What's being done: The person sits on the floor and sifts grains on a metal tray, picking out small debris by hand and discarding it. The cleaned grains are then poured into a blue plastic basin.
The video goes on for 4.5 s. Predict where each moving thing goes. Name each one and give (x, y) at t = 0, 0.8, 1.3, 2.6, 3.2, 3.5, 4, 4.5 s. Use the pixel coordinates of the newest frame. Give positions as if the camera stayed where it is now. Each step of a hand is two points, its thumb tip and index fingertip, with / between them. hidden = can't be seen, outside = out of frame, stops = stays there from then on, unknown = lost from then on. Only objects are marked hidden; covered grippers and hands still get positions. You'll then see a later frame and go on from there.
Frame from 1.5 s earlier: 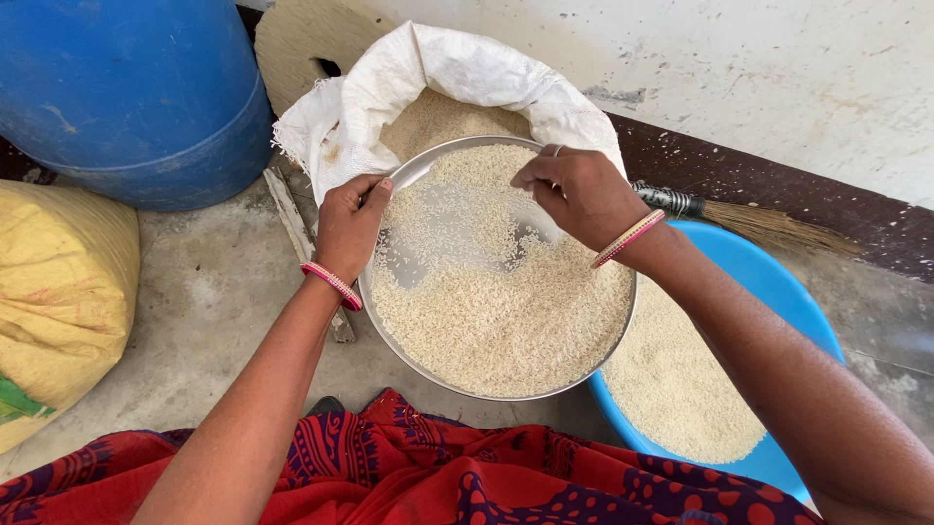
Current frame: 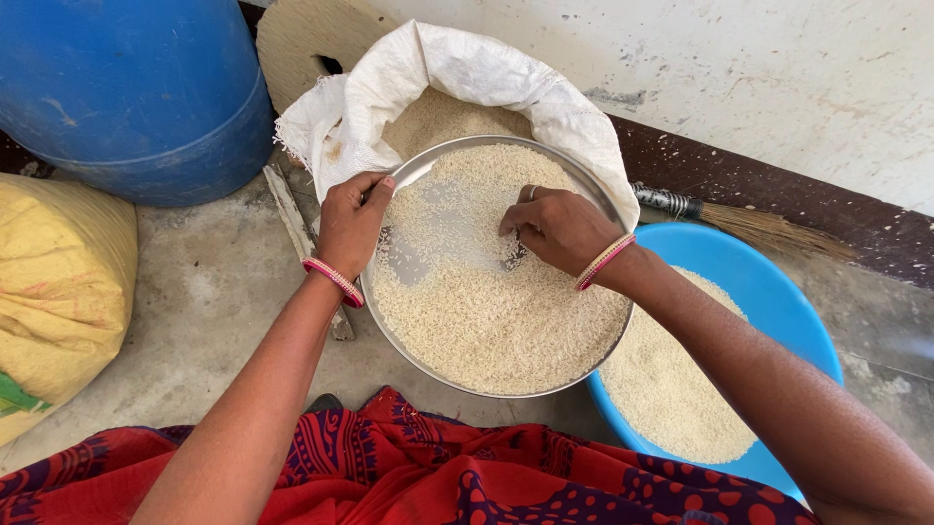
right hand: (520, 229)/(511, 231) (507, 227)/(515, 228) (486, 237)/(497, 235) (528, 201)/(517, 198) (531, 226)/(511, 223) (531, 235)/(504, 236) (492, 233)/(506, 232) (437, 317)/(447, 314)

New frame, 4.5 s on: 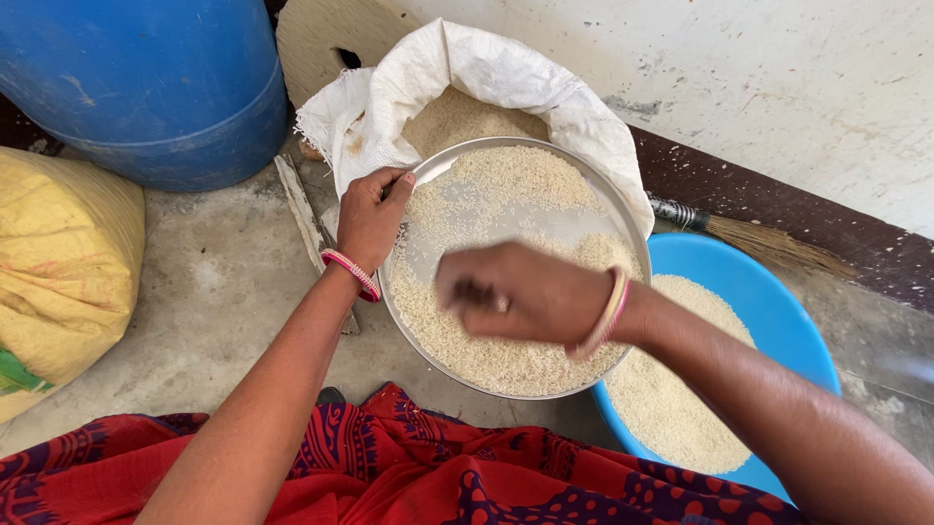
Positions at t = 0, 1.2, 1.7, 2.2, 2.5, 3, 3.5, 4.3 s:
right hand: (460, 317)/(468, 313) (510, 234)/(506, 234) (498, 235)/(518, 230) (461, 251)/(469, 246) (451, 215)/(421, 186) (513, 206)/(502, 206) (480, 246)/(445, 240) (453, 248)/(447, 240)

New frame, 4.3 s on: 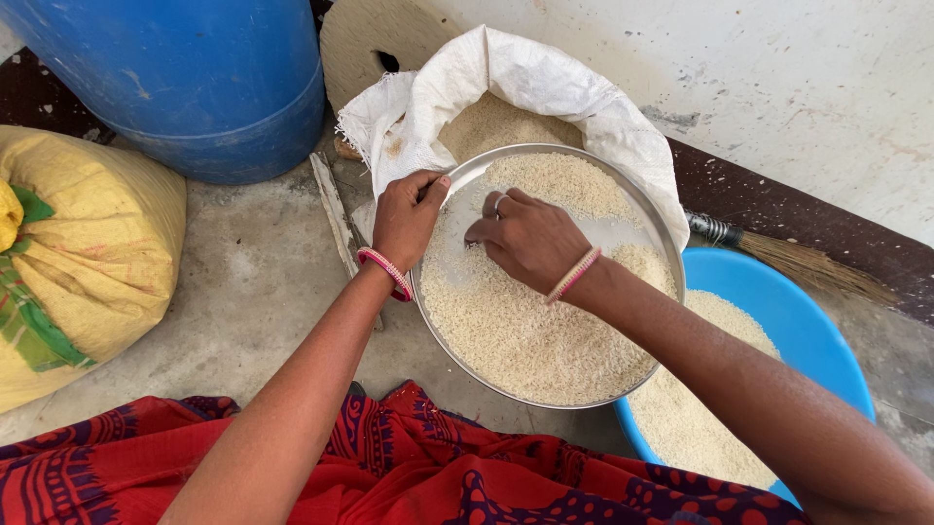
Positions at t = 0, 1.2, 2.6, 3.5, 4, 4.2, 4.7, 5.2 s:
round steel tray of rice grains: (547, 276) (542, 271) (539, 266) (552, 256) (556, 256) (554, 263) stops
left hand: (447, 181)/(450, 182) (444, 177)/(447, 177) (441, 174)/(444, 176) (439, 191)/(442, 185) (429, 230)/(421, 202) (430, 241)/(422, 197) (435, 241)/(431, 199) (435, 239)/(441, 202)
right hand: (483, 245)/(476, 238) (558, 155)/(533, 165) (553, 186)/(526, 220) (584, 218)/(567, 206) (570, 215)/(549, 195) (563, 203)/(549, 190) (531, 212)/(521, 203) (572, 157)/(562, 152)

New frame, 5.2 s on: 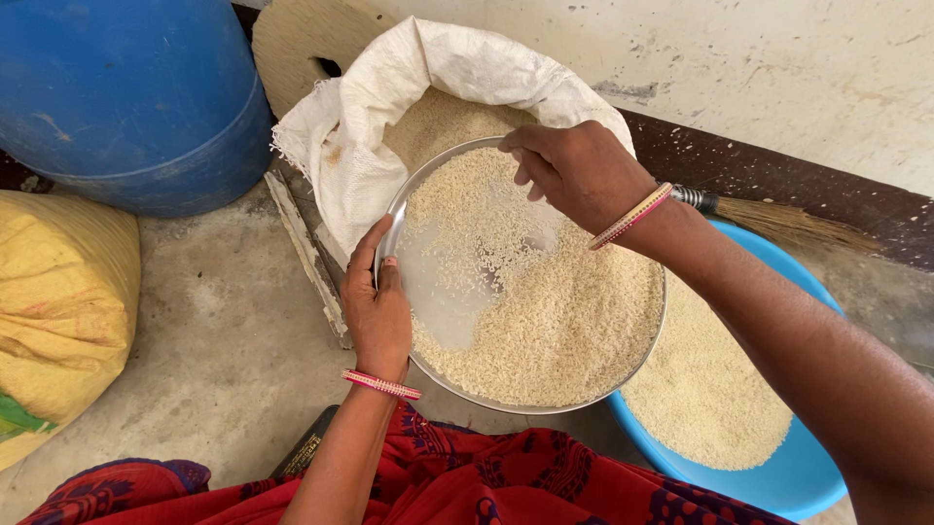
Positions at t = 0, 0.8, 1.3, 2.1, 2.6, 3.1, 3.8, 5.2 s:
right hand: (521, 157)/(511, 153) (497, 231)/(481, 235) (501, 231)/(475, 209) (503, 249)/(472, 250) (500, 266)/(474, 272) (498, 264)/(474, 269) (491, 275)/(477, 271) (506, 239)/(493, 243)

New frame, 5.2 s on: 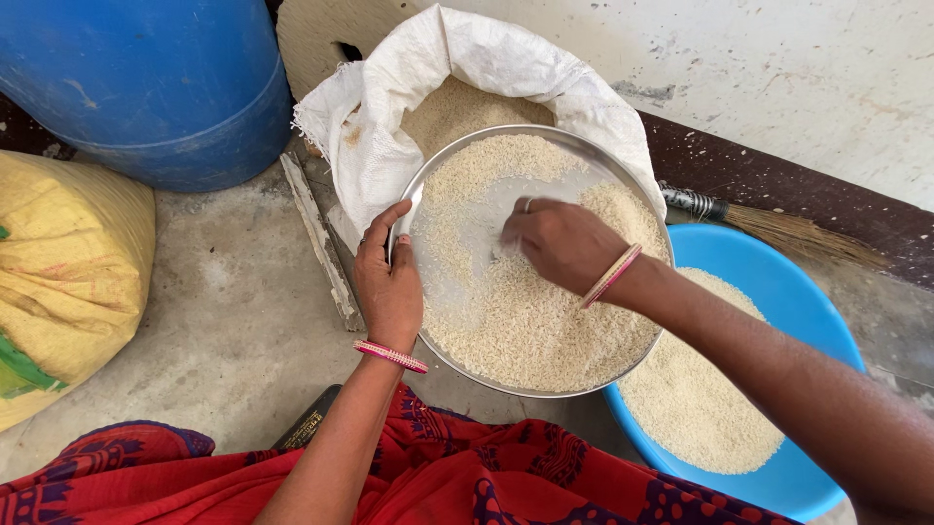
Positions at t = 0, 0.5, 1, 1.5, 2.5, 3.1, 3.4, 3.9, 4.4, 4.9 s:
right hand: (521, 227)/(507, 230) (509, 233)/(489, 223) (474, 222)/(488, 209) (418, 247)/(412, 242) (467, 241)/(466, 240) (538, 170)/(528, 168) (554, 150)/(549, 146) (559, 192)/(546, 194) (543, 225)/(524, 225) (572, 208)/(567, 224)

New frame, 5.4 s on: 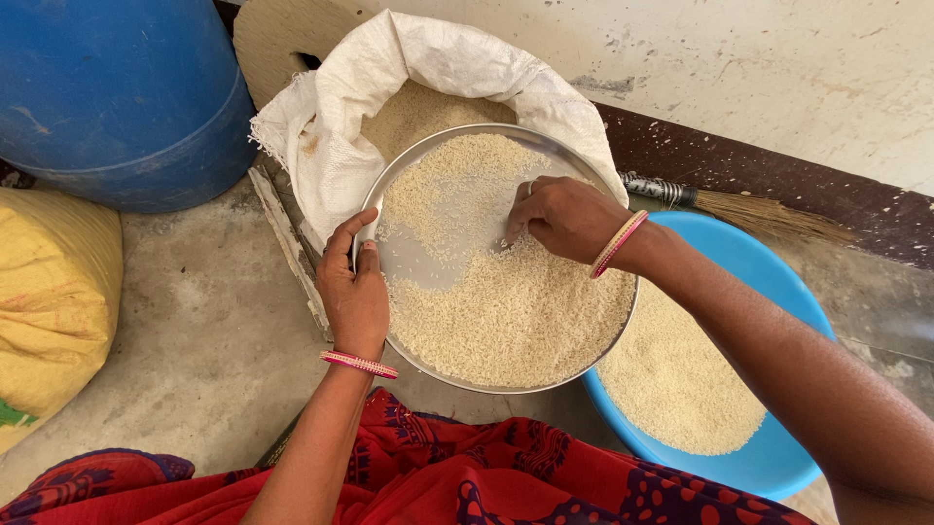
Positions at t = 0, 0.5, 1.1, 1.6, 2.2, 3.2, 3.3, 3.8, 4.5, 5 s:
right hand: (528, 221)/(512, 238) (532, 206)/(512, 221) (516, 225)/(510, 224) (502, 218)/(516, 209) (448, 194)/(436, 183) (480, 218)/(464, 214) (474, 241)/(469, 248) (450, 262)/(448, 263) (425, 231)/(398, 213) (498, 179)/(489, 167)

